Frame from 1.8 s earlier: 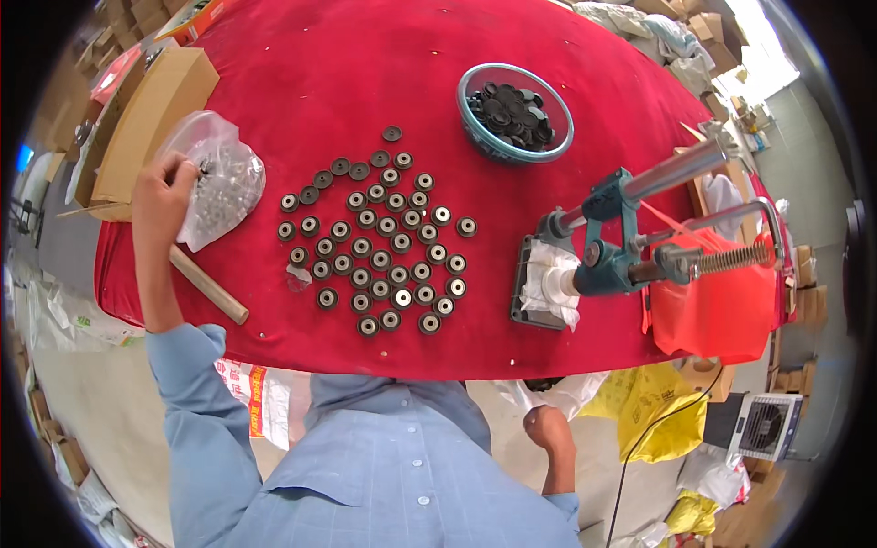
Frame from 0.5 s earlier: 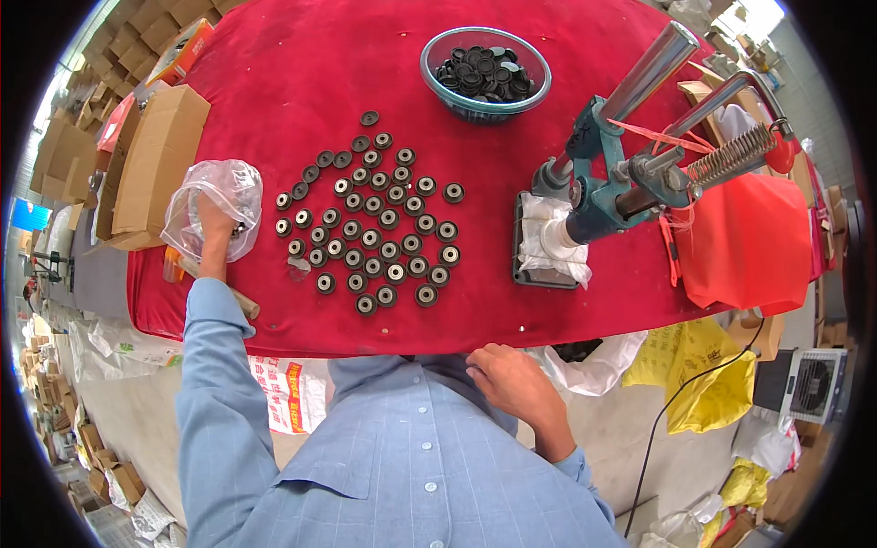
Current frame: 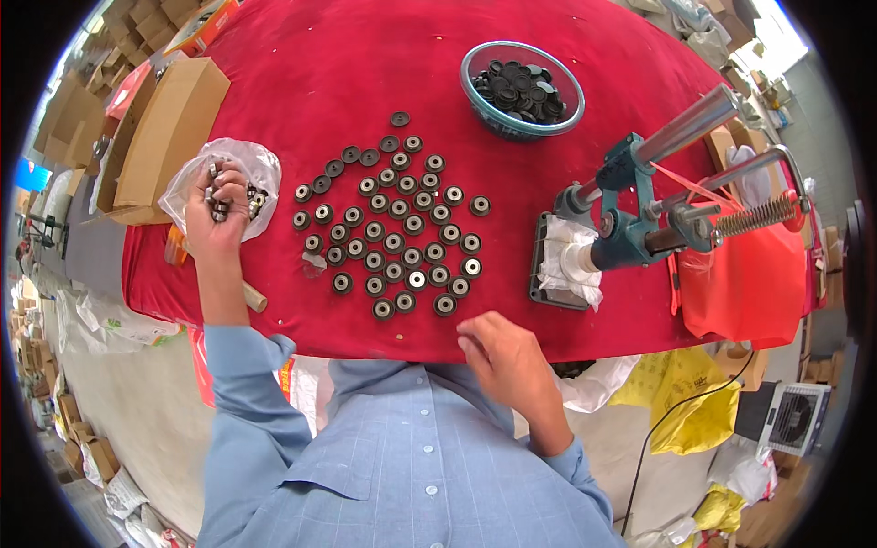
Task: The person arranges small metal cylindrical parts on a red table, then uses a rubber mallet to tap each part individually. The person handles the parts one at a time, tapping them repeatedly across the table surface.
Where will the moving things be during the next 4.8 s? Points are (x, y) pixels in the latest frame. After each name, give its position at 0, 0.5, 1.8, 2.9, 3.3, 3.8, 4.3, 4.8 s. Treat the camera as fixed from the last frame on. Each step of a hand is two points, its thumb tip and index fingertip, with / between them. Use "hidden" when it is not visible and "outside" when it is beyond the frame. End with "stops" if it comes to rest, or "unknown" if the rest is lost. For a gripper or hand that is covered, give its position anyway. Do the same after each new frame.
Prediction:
handful of metal bearings: (218, 196) (353, 242) (314, 277) (331, 221) stops
small metal bearing: hidden hidden (442, 275) (418, 121) (414, 127) (414, 126) (388, 123) (388, 123)
small metal bearing: hidden hidden hidden hidden hidden hidden (334, 194) (395, 144)
left hand: (206, 171)/(211, 167) (343, 225)/(354, 219) (300, 254)/(317, 257) (321, 198)/(341, 204) (322, 197)/(342, 200) (323, 196)/(343, 196) (333, 194)/(345, 202) (325, 194)/(352, 185)
right hand: (463, 343)/(465, 332) (354, 256)/(350, 232) (439, 285)/(437, 265) (418, 119)/(414, 113) (415, 127)/(409, 121) (432, 144)/(410, 124) (361, 197)/(342, 168) (402, 153)/(398, 142)

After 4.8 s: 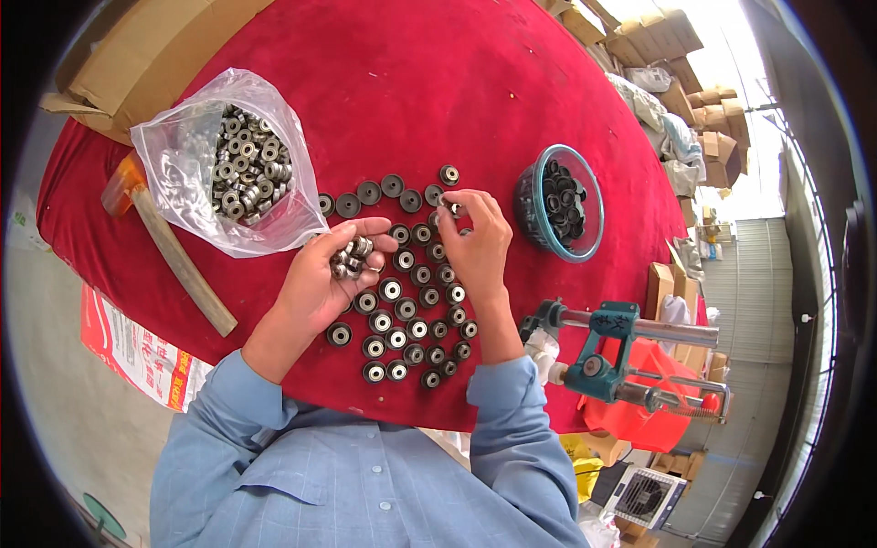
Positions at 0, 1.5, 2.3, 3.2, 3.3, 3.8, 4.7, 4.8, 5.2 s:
handful of metal bearings: (352, 258) (349, 255) (345, 253) (349, 259) (343, 255) (337, 258) (333, 249) (327, 247) (298, 243)
small metal bearing: (451, 207) (432, 202) (410, 204) (417, 206) stops
small metal bearing: hidden hidden hidden (362, 247) (401, 200) (391, 184) stops
small metal bearing: hidden hidden hidden hidden hidden hidden hidden (350, 248) (369, 193)
left hand: (350, 221)/(382, 224) (339, 224)/(378, 214) (333, 227)/(373, 214) (335, 217)/(378, 211) (333, 222)/(370, 214) (321, 223)/(351, 223) (310, 215)/(354, 202) (299, 210)/(341, 198) (277, 207)/(303, 193)
right hand: (443, 211)/(448, 200) (426, 212)/(434, 195) (416, 233)/(411, 200) (373, 250)/(365, 230) (403, 213)/(407, 195) (396, 199)/(393, 181) (343, 269)/(352, 242) (352, 255)/(363, 227) (368, 202)/(372, 183)

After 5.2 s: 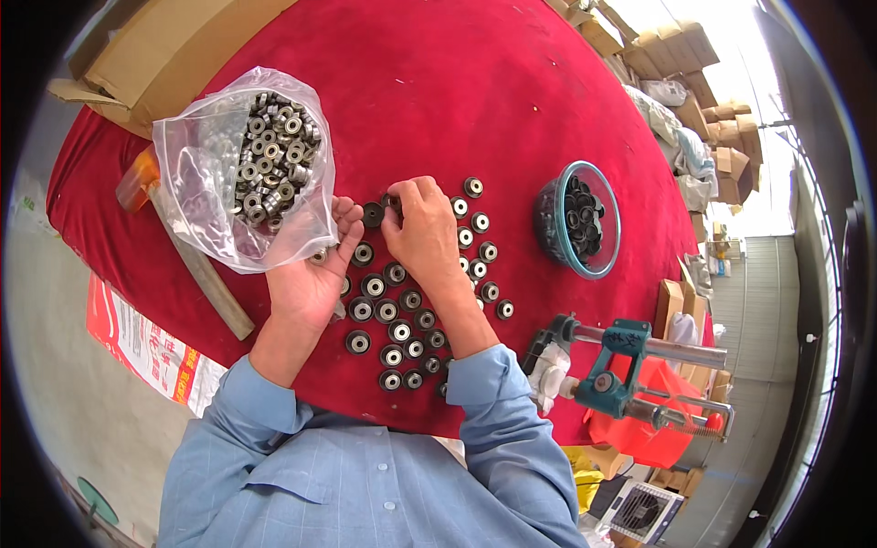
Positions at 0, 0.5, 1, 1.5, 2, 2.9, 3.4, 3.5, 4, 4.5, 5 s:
orange rubber mallet with wooden handle: (181, 242) (181, 242) (181, 242) (181, 242) (181, 242) (181, 242) (181, 242) (172, 224) (179, 235) stops
handful of metal bearings: (319, 249) (327, 248) (341, 238) (342, 251) hidden hidden hidden hidden hidden hidden hidden
left hand: (299, 211)/(327, 199) (311, 210)/(343, 203) (316, 198)/(361, 189) (322, 205)/(366, 197) (295, 207)/(305, 225) (275, 155)/(288, 178) (171, 203)/(149, 186) (187, 230)/(148, 217) (298, 328)/(247, 273) (391, 221)/(395, 170) (446, 188)/(460, 173)
right hand: (391, 210)/(396, 191) (402, 242)/(395, 201) (390, 241)/(394, 206) (354, 259)/(351, 229) (378, 222)/(383, 206) (387, 238)/(383, 209) (473, 402)/(489, 386) (455, 410)/(471, 392) (473, 357)/(510, 333) (499, 287)/(506, 261) (466, 208)/(472, 176)

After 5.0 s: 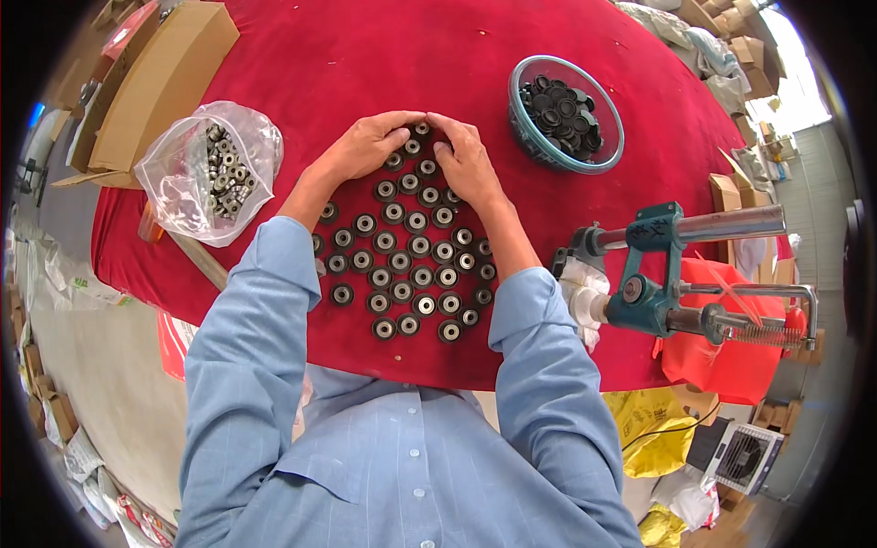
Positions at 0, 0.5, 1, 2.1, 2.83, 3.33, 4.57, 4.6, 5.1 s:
orange rubber mallet with wooden handle: (189, 247) (189, 247) (189, 247) (182, 245) (164, 293) (349, 253) (535, 329) stops
small metal bearing: (422, 129) (403, 157) stops
left hand: (405, 132)/(420, 115) (343, 148)/(360, 136) (319, 208)/(308, 171) (203, 252)/(185, 247) (195, 321)/(187, 280) (388, 330)/(368, 269) (410, 347)/(362, 272) (410, 343)/(363, 270) (405, 338)/(381, 270)
right hand: (436, 143)/(430, 113) (474, 163)/(467, 140) (498, 260)/(509, 231) (481, 240)/(481, 207) (467, 172)/(453, 140) (459, 232)/(457, 192) (526, 352)/(538, 307) (525, 351)/(538, 306) (520, 344)/(537, 307)

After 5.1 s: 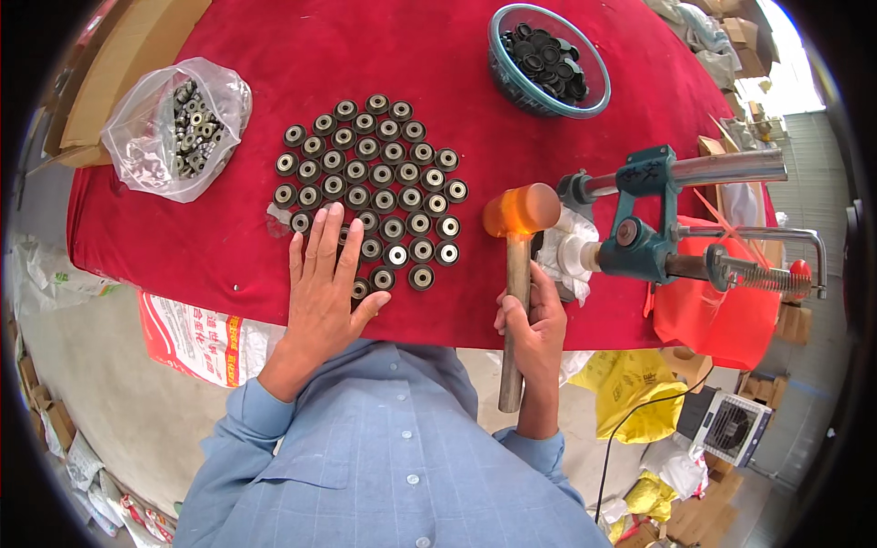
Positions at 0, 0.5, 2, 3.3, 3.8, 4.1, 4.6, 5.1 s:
orange rubber mallet with wooden handle: (518, 278) (524, 262) (509, 306) (474, 257) (469, 225) (506, 221) (488, 229) (525, 219)
left hand: (382, 295)/(354, 221) (361, 257)/(351, 189) (379, 305)/(394, 247) (382, 308)/(404, 260) (384, 311)/(404, 263) (386, 310)/(404, 262) stops
right hand: (505, 298)/(522, 259) (519, 287)/(540, 242) (508, 334)/(519, 289) (477, 290)/(480, 235) (478, 252)/(479, 204) (506, 246)/(518, 197) (493, 262)/(495, 210) (525, 248)/(539, 198)

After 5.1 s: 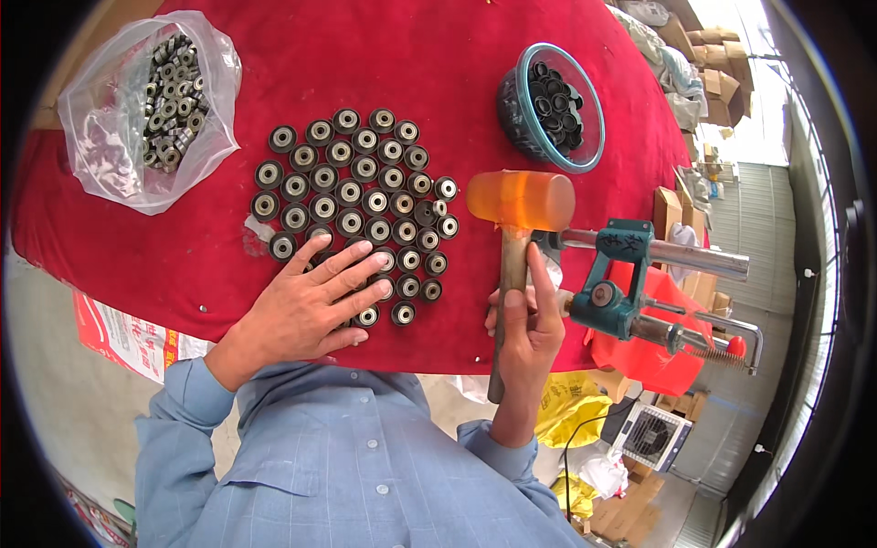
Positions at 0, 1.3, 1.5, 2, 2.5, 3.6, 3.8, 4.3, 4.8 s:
orange rubber mallet with wooden handle: (514, 267) (481, 274) (481, 273) (482, 273) (488, 276) (492, 269) (460, 264) (459, 239) (478, 224)
left hand: (361, 331)/(382, 289) (408, 219)/(417, 211) (412, 221)/(423, 212) (406, 233)/(420, 215) (401, 233)/(423, 212) (345, 327)/(338, 251) (349, 330)/(346, 256) (355, 335)/(347, 256) (359, 337)/(347, 261)
right hand: (510, 294)/(530, 250) (469, 298)/(493, 260) (470, 298)/(492, 259) (472, 297)/(497, 257) (479, 294)/(505, 254) (479, 303)/(499, 257) (457, 303)/(474, 252) (459, 273)/(472, 222) (477, 252)/(492, 205)

